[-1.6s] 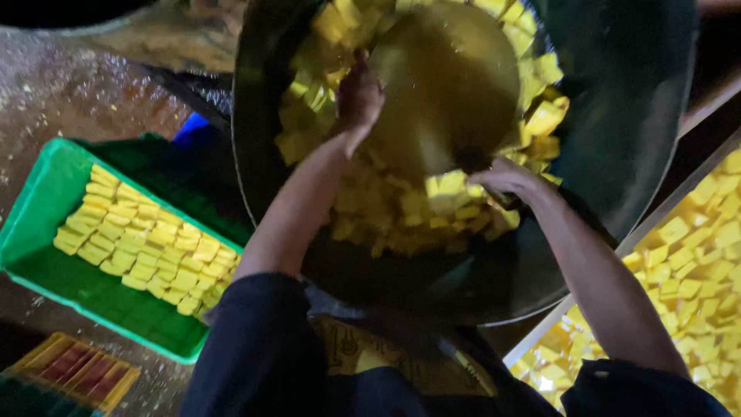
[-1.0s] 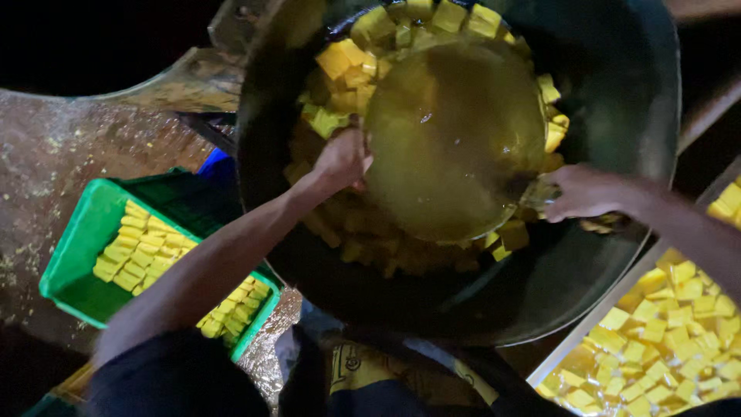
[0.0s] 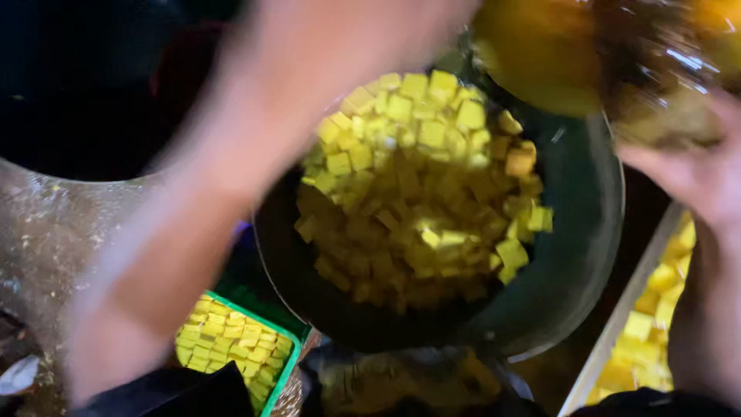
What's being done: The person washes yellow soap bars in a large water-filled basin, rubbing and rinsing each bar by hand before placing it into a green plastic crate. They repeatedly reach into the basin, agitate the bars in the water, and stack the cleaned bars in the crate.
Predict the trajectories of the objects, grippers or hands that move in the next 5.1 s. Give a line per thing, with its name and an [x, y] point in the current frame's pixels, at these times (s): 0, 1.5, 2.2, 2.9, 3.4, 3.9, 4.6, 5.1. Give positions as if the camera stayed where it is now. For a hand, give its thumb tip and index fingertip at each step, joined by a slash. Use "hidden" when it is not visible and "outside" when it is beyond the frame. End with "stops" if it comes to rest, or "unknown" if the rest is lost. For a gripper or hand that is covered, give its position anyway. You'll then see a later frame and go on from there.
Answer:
large dark metal basin: [438, 195] [418, 219] [423, 248] [454, 234] [444, 244] [437, 230] stops
left hand: [415, 75]/[419, 25] [397, 334]/[399, 325] [390, 311]/[392, 306] [416, 325]/[415, 323] [428, 364]/[427, 361] [389, 283]/[387, 282] [396, 229]/[395, 216] [407, 195]/[399, 182]
right hand: [629, 154]/[651, 131] [436, 363]/[434, 333] [423, 312]/[430, 302] [436, 342]/[442, 334] [460, 368]/[461, 367] [441, 323]/[448, 313] [442, 244]/[445, 231] [435, 177]/[432, 164]

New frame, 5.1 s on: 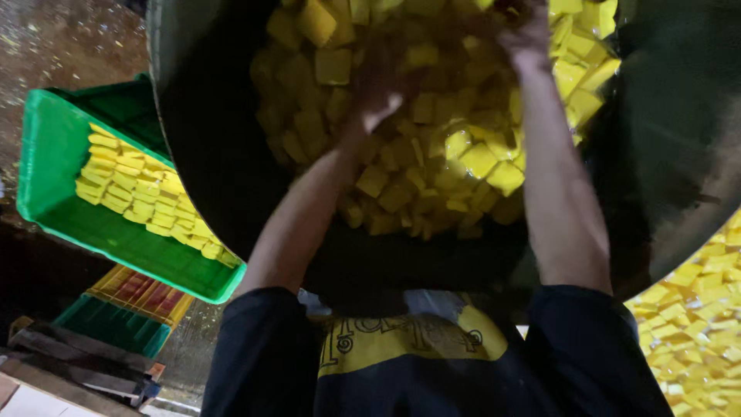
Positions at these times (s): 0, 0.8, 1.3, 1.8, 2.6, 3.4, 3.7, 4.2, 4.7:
stack of yellow soap bars: [412, 77] [419, 62] hidden hidden [241, 227] hidden hidden hidden hidden
left hand: [430, 56]/[421, 30] [415, 19]/[430, 19] unknown
right hand: [477, 31]/[479, 6] [431, 38]/[449, 52] [423, 59]/[431, 52] [385, 73]/[387, 61] [229, 250]/[190, 212] [244, 261]/[239, 233] [472, 146]/[470, 128] [471, 119]/[485, 108] [441, 62]/[446, 46]

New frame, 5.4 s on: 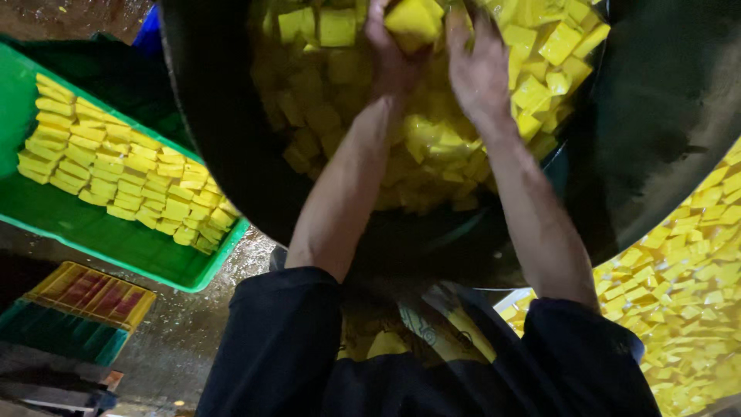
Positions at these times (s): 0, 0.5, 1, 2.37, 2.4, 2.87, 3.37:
stack of yellow soap bars: [413, 22] [318, 58] [187, 107] [219, 234] [221, 229] hidden hidden
right hand: [449, 28]/[462, 23] [398, 87]/[403, 76] [407, 96]/[406, 71] [226, 235]/[225, 201] [226, 233]/[224, 201] [291, 257]/[281, 226] [428, 130]/[437, 116]

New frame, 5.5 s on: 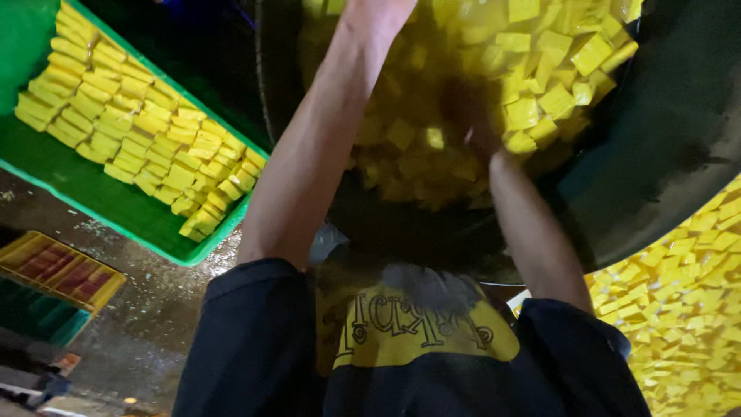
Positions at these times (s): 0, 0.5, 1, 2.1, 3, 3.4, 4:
stack of yellow soap bars: hidden hidden [242, 59] [201, 181] hidden hidden hidden
right hand: [428, 86]/[437, 78] [433, 50]/[444, 42] [405, 46]/[409, 24] [186, 192]/[195, 174] [449, 122]/[460, 103] [428, 124]/[425, 113] [416, 8]/outside

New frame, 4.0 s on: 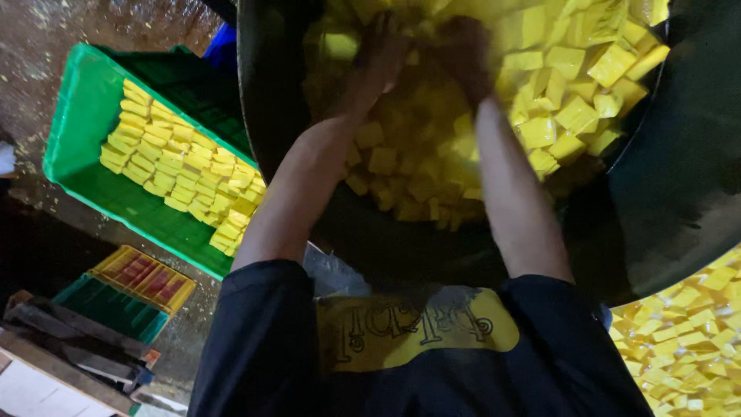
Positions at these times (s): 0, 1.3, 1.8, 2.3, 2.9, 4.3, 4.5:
stack of yellow soap bars: hidden hidden hidden [294, 67] [263, 148] hidden hidden

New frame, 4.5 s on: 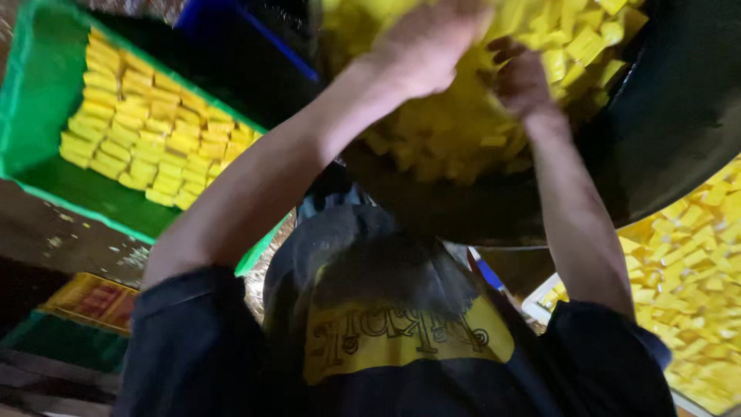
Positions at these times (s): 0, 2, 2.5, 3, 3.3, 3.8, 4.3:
stack of yellow soap bars: hidden outside outside [311, 23] [263, 45] [256, 152] [209, 193]
left hand: [441, 53]/[464, 24] outside unknown
right hand: [469, 67]/[481, 35] outside outside [412, 20]/[406, 12] [385, 78]/[376, 44] [250, 180]/[226, 141] [188, 202]/[204, 178]

